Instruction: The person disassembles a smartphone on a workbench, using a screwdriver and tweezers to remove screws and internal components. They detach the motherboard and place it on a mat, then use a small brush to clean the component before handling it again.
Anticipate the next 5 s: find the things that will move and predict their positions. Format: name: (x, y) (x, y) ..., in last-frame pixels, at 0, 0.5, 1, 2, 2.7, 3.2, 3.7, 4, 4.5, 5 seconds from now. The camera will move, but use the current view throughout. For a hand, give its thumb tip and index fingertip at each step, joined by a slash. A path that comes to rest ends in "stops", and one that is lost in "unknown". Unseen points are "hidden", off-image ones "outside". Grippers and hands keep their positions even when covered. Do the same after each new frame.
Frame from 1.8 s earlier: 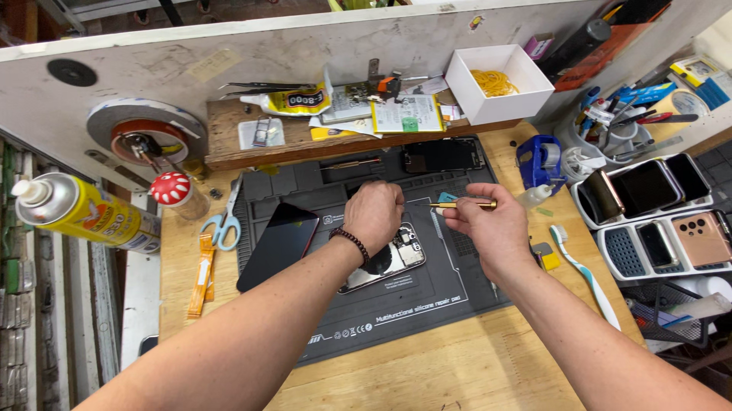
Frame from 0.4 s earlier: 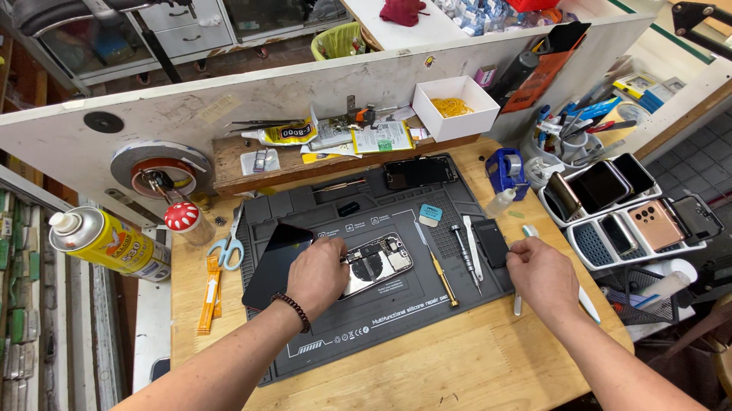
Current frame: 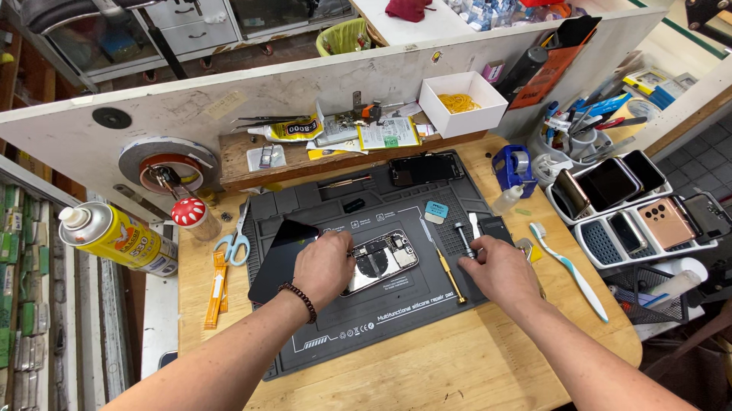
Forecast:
gray precision screwdriver: (465, 243) (442, 254) stops
curved metal tweezers: (525, 301) (526, 302) (422, 257) (377, 263) (375, 265) (402, 268) (398, 260) (397, 261) (418, 257) (420, 207)
phone motherboard: (371, 247) (371, 247) (371, 247) (371, 247) (372, 249) (374, 249) (374, 247) (376, 249) (378, 247) (395, 210)
left hand: (348, 261)/(347, 253) (347, 262)/(347, 254) (345, 266)/(343, 252) (355, 262)/(356, 249) (360, 266)/(353, 260) (366, 265)/(353, 259) (363, 264)/(351, 261) (366, 264)/(354, 263) (369, 260)/(355, 263) (376, 239)/(373, 244)
right hand: (461, 261)/(474, 247) (522, 265)/(544, 257) (422, 261)/(430, 251) (383, 270)/(383, 261) (381, 272)/(382, 264) (410, 279)/(411, 271) (404, 267)/(405, 260) (399, 268)/(401, 260) (419, 266)/(421, 259) (401, 207)/(393, 224)

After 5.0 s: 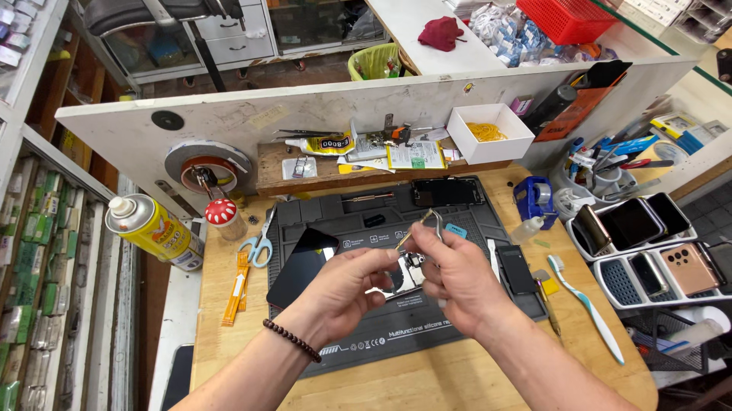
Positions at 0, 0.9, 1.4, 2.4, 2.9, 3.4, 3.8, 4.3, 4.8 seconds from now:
curved metal tweezers: (439, 228) (467, 207) (465, 208) (483, 221) (477, 225) (469, 227) (469, 228) (469, 227) (472, 221)
phone motherboard: (414, 229) (422, 227) (427, 230) (426, 235) (423, 239) (412, 243) (411, 243) (413, 241) (426, 241)
left hand: (393, 256)/(390, 260) (404, 254)/(398, 261) (417, 250)/(417, 252) (399, 242)/(395, 241) (411, 258)/(399, 239) (402, 257)/(393, 241) (399, 257)/(390, 240) (403, 256)/(384, 214) (399, 241)/(408, 246)
right hand: (420, 227)/(411, 243) (439, 220)/(441, 204) (442, 221)/(443, 208) (468, 225)/(456, 234) (461, 235)/(448, 220) (452, 236)/(439, 220) (458, 236)/(439, 221) (455, 236)/(439, 219) (457, 221)/(455, 239)

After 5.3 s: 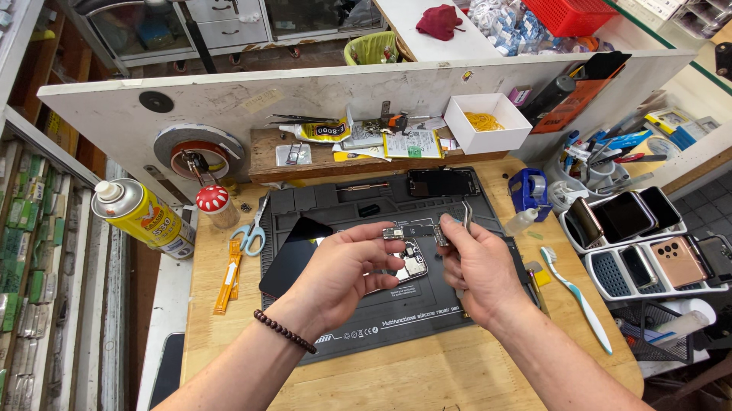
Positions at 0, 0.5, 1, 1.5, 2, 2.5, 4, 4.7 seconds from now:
curved metal tweezers: (467, 218) (434, 305) (437, 276) (432, 270) (421, 275) (419, 268) (469, 254) (469, 250)
phone motherboard: (415, 232) (410, 250) (393, 236) (393, 240) (387, 238) (387, 239) (376, 271) (376, 273)
left hand: (385, 246)/(391, 228) (405, 236)/(396, 216) (396, 240)/(388, 219) (389, 248)/(385, 234) (387, 245)/(382, 234) (389, 246)/(382, 235) (386, 252)/(389, 245) (379, 251)/(384, 242)
right hand: (449, 220)/(447, 238) (422, 254)/(424, 272) (436, 237)/(414, 259) (419, 244)/(412, 249) (418, 248)/(397, 239) (410, 246)/(390, 242) (468, 264)/(472, 262) (464, 269)/(467, 270)

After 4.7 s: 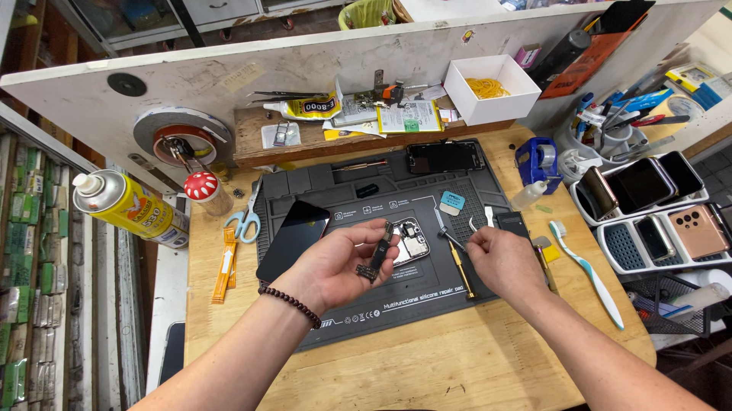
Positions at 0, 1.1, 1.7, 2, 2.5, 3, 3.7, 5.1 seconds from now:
gold precision screwdriver: (459, 264) (461, 210) (434, 204) (433, 204) (433, 208) (432, 212) (433, 214) (417, 227)
phone motherboard: (377, 255) (378, 243) (370, 231) (370, 232) (369, 233) (369, 235) (371, 238) (329, 250)
opened smartphone chassis: (399, 245) (399, 245) (399, 245) (399, 245) (399, 245) (399, 245) (399, 245) (393, 220)
left hand: (379, 232)/(385, 222) (379, 221)/(385, 212) (372, 210)/(375, 201) (372, 210)/(375, 200) (373, 211)/(375, 202) (373, 213)/(376, 205) (376, 216)/(379, 210) (330, 243)/(335, 227)
right hand: (469, 246)/(472, 246) (486, 191)/(474, 204) (454, 195)/(448, 187) (452, 196)/(446, 188) (450, 192)/(439, 198) (445, 199)/(437, 200) (439, 210)/(438, 194) (413, 252)/(420, 192)

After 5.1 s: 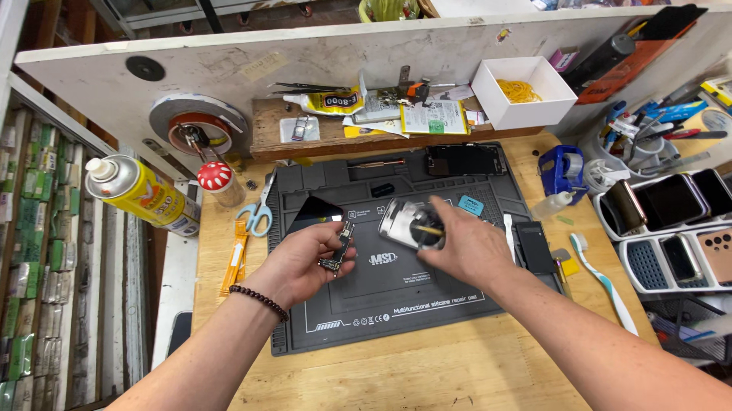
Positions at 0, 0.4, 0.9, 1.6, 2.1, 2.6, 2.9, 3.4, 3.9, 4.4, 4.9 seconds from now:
gold precision screwdriver: (430, 231) (442, 218) (426, 225) (427, 216) (417, 222) (415, 224) (404, 232) stops
phone motherboard: (339, 248) (370, 236) (388, 247) (396, 242) (396, 244) stops
opened smartphone chassis: (414, 227) (431, 212) (416, 193) stops
left hand: (340, 241)/(346, 224) (375, 252)/(371, 229) (386, 259)/(379, 242) (397, 251)/(391, 241) stops
right hand: (424, 255)/(435, 194) (432, 235)/(453, 204) (428, 231)/(424, 222) (427, 205)/(433, 209) (417, 211)/(417, 203) (416, 212)/(415, 204) (408, 219)/(414, 215) (397, 213)/(395, 205) (401, 224)/(387, 210) (403, 208)/(402, 202) (404, 218)/(390, 203)

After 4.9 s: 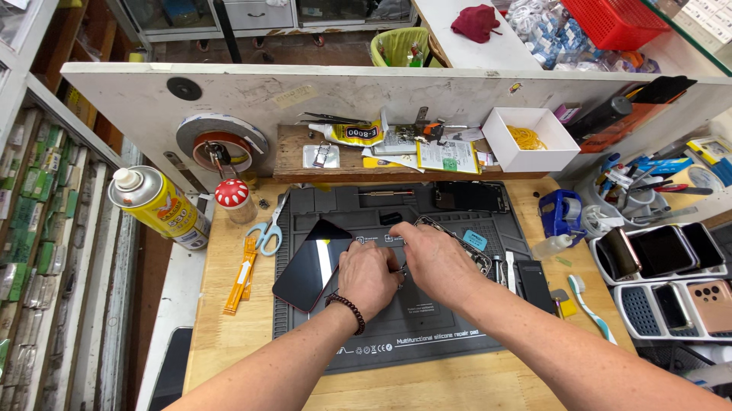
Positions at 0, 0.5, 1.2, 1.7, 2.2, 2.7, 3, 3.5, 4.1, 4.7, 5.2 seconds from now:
gold precision screwdriver: (405, 265) (406, 261) (407, 261) (408, 261) (406, 264) (408, 261) (408, 261) (408, 262) (408, 260) (406, 263) (459, 243)
left hand: (399, 279)/(395, 272) (398, 279)/(392, 269) (401, 279)/(396, 271) (401, 278)/(396, 270) (401, 278)/(396, 270) (402, 279)/(398, 271) (402, 279)/(397, 271) (402, 279)/(397, 270) (401, 279)/(397, 272) (402, 277)/(395, 271) (403, 264)/(394, 250)
right hand: (408, 248)/(396, 232) (408, 250)/(396, 233) (412, 245)/(402, 225) (412, 251)/(399, 230) (406, 248)/(415, 247) (410, 249)/(395, 226) (412, 253)/(392, 228) (409, 242)/(411, 239) (411, 248)/(397, 226) (417, 265)/(388, 254) (474, 236)/(478, 225)

